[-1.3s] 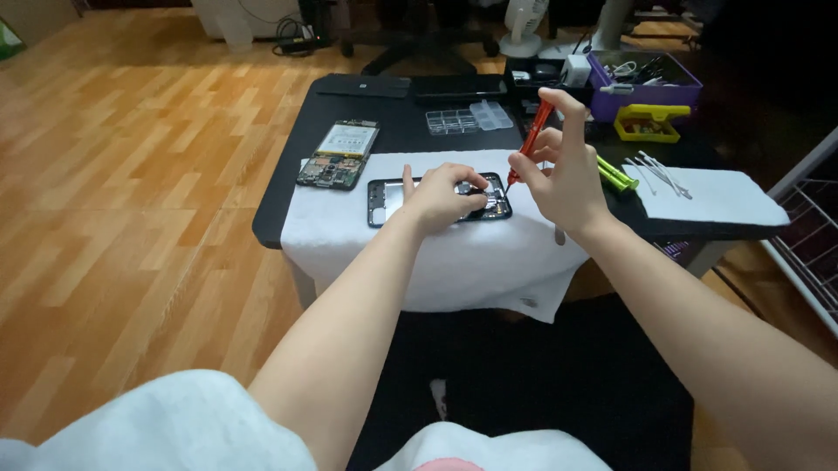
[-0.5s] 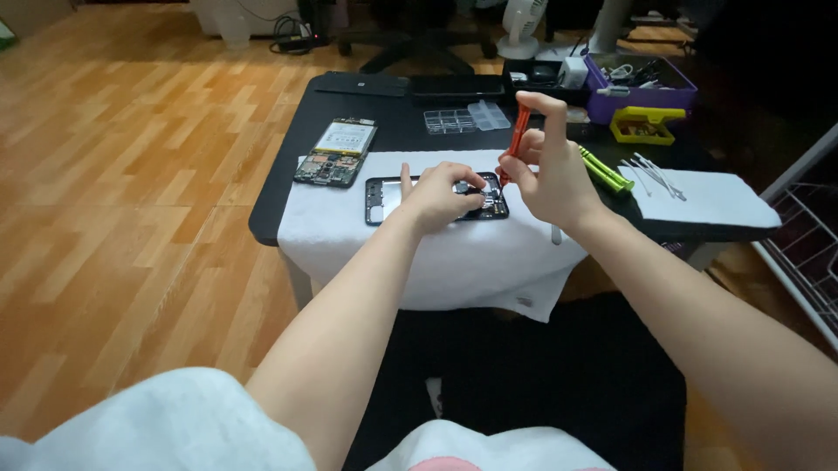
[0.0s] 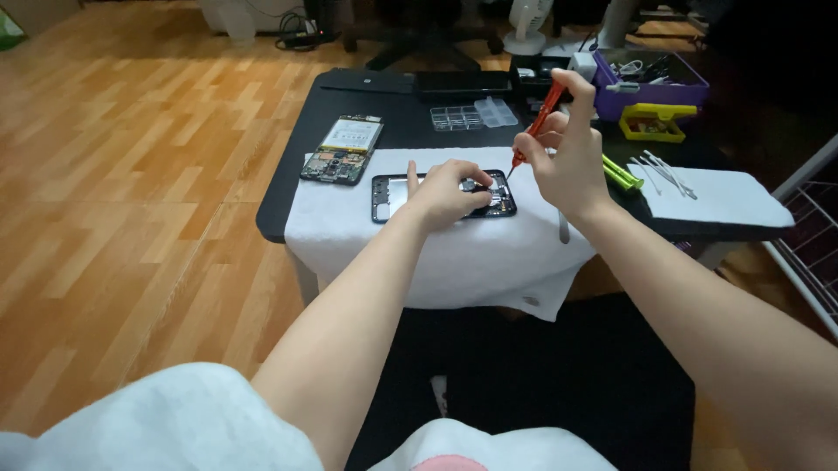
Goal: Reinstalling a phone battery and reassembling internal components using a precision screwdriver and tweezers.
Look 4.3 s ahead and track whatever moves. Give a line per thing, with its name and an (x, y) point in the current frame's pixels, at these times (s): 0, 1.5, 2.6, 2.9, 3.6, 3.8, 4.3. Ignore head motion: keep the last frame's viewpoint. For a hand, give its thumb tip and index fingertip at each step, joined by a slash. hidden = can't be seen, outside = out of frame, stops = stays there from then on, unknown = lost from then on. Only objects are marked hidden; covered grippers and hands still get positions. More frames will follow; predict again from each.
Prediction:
red precision screwdriver: (540, 120) (539, 120) (528, 131) (531, 131) (584, 128) (576, 122) (514, 83)
left hand: (490, 196)/(494, 192) (476, 186)/(487, 190) (490, 192)/(495, 191) (489, 191)/(494, 191) (436, 118)/(445, 113) (436, 120)/(452, 117) (446, 130)/(448, 99)
right hand: (515, 137)/(553, 78) (522, 136)/(551, 73) (516, 156)/(536, 92) (507, 150)/(540, 94) (562, 123)/(567, 125) (556, 117)/(559, 123) (492, 85)/(496, 89)

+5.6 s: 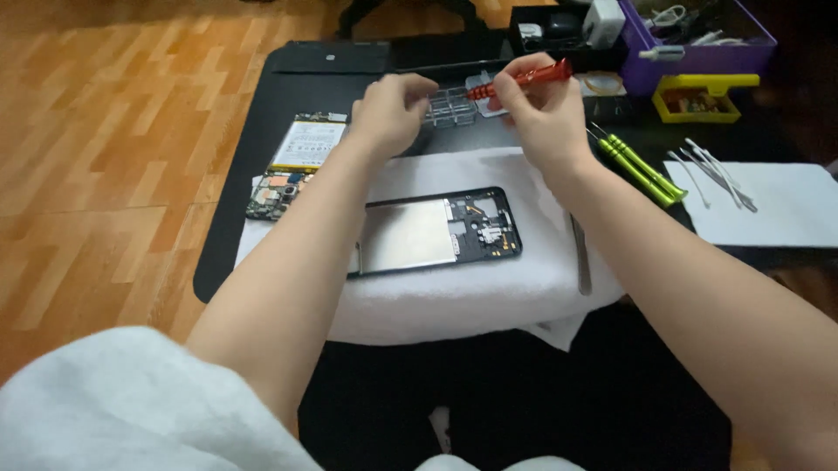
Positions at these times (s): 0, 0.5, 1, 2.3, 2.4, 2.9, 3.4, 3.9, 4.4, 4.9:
red precision screwdriver: (520, 80) (548, 127) (562, 151) (552, 162) (553, 162) (555, 166) (561, 164) (573, 161) (556, 162) (519, 166)
left hand: (428, 105)/(440, 88) (463, 152)/(475, 115) (467, 165)/(472, 131) (480, 219)/(512, 183) (479, 219)/(513, 180) (474, 219)/(513, 179) (487, 226)/(488, 220) (478, 223)/(475, 229) (485, 224)/(479, 223) (481, 224)/(472, 226)
right hand: (497, 80)/(499, 80) (524, 119)/(526, 117) (544, 141)/(541, 140) (522, 170)/(523, 156) (520, 171)/(522, 155) (527, 172)/(526, 158) (536, 167)/(532, 161) (551, 163)/(545, 161) (529, 170)/(528, 161) (495, 177)/(500, 174)

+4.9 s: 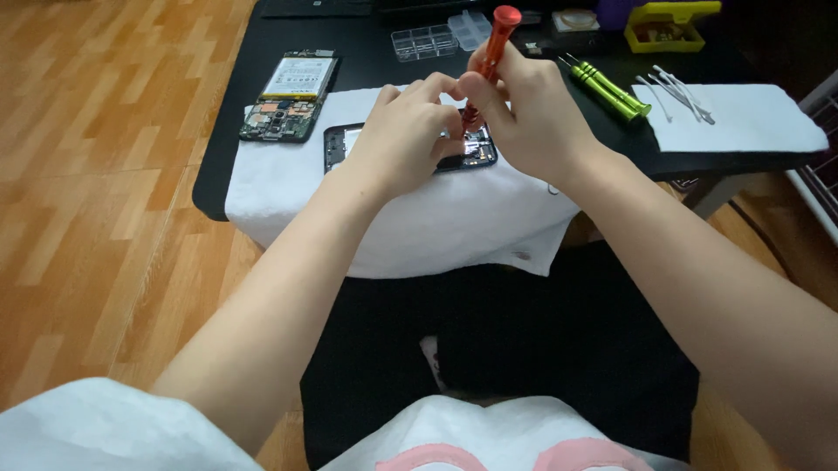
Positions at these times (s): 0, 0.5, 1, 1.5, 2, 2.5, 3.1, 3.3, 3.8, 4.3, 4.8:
red precision screwdriver: (490, 65) (494, 57) (486, 64) (481, 61) (471, 56) (456, 62) (466, 63) stops
left hand: (462, 146)/(453, 148) (447, 103)/(458, 149) (438, 72)/(460, 155) (429, 93)/(454, 141) (457, 163)/(445, 102) (453, 171)/(443, 102) stops
right hand: (468, 75)/(474, 78) (472, 61)/(480, 70) (465, 68)/(474, 75) (458, 71)/(469, 77) (449, 79)/outside (451, 93)/outside (451, 103)/outside (453, 105)/outside (461, 108)/outside stops

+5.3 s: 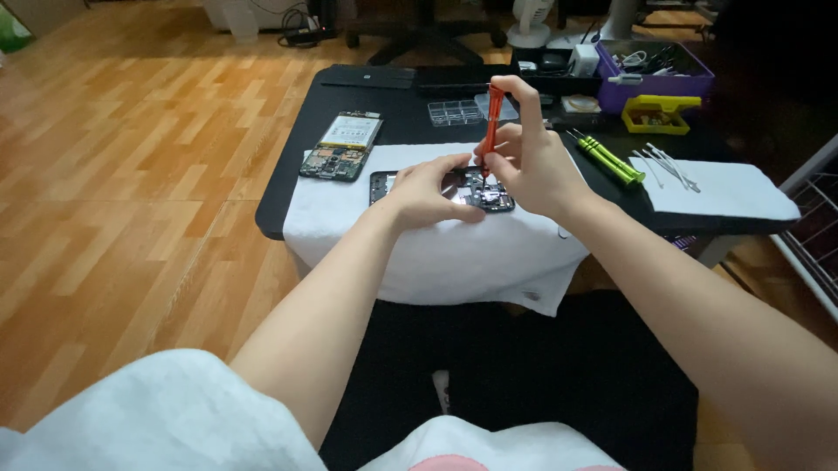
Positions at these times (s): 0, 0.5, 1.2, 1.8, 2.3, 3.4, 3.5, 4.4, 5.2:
red precision screwdriver: (491, 130) (502, 129) (491, 130) (503, 127) (495, 129) (499, 130) (495, 130) (561, 118) (560, 112)
left hand: (479, 214)/(472, 157) (478, 215)/(470, 158) (481, 215)/(471, 157) (480, 216)/(471, 158) (481, 217)/(471, 158) (480, 216)/(471, 159) (479, 217)/(473, 160) (474, 173)/(468, 148) (434, 124)/(447, 122)
right hand: (486, 160)/(495, 83) (491, 162)/(510, 83) (485, 160)/(495, 84) (500, 153)/(504, 81) (482, 159)/(494, 82) (483, 155)/(503, 83) (484, 159)/(499, 86) (528, 131)/(591, 76) (530, 120)/(595, 66)

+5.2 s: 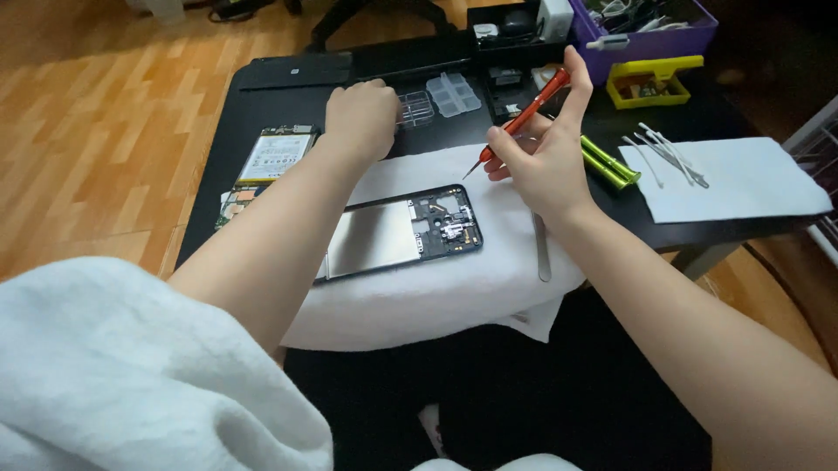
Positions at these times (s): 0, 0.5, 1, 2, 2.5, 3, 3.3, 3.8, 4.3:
red precision screwdriver: (525, 116) (532, 113) (563, 73) (570, 59) (541, 73) (513, 98) (517, 102) (517, 124) (510, 161)
clear plastic screw organizer: (410, 109) (412, 115) (407, 116) (394, 118) stops
left hand: (380, 128)/(397, 122) (393, 122)/(393, 116) (434, 82)/(442, 84) (431, 68)/(449, 60) (429, 73)/(439, 75) (431, 99)/(441, 103) (381, 100)/(441, 104) (347, 131)/(434, 153) (404, 216)/(423, 184)
right hand: (489, 130)/(564, 50) (495, 129)/(580, 47) (520, 68)/(523, 67) (505, 53)/(520, 45) (473, 72)/(490, 59) (459, 95)/(473, 89) (469, 95)/(481, 89) (489, 114)/(486, 112) (471, 175)/(479, 168)

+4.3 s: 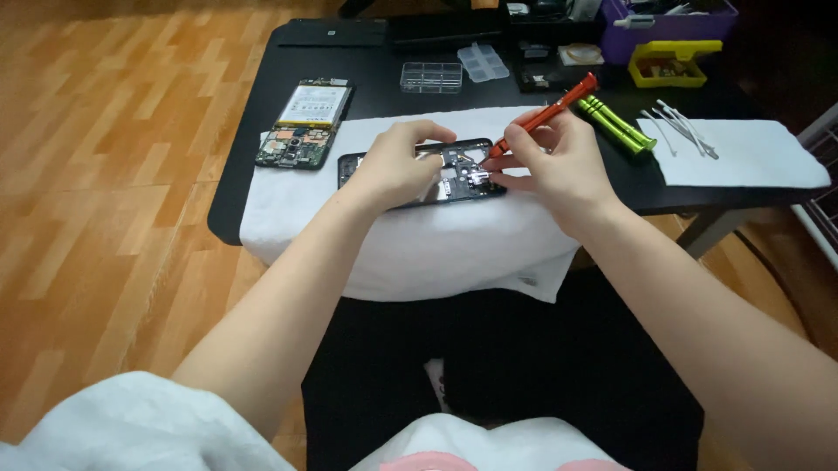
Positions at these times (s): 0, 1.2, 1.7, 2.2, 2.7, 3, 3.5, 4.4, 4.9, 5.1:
red precision screwdriver: (541, 116) (526, 111) (477, 99) (483, 105) (481, 105) (484, 105) (487, 104) (493, 106) (483, 109) (483, 112)
left hand: (434, 166)/(454, 140) (465, 181)/(463, 153) (453, 198)/(452, 148) (460, 207)/(450, 143) (469, 206)/(442, 146) stops
right hand: (504, 126)/(510, 123) (491, 135)/(496, 124) (462, 142)/(487, 28) (484, 127)/(487, 44) (472, 138)/(487, 40) (473, 142)/(492, 43) (470, 144)/(495, 42) (468, 145)/(503, 45) (465, 150)/(491, 46) (476, 155)/(491, 50)

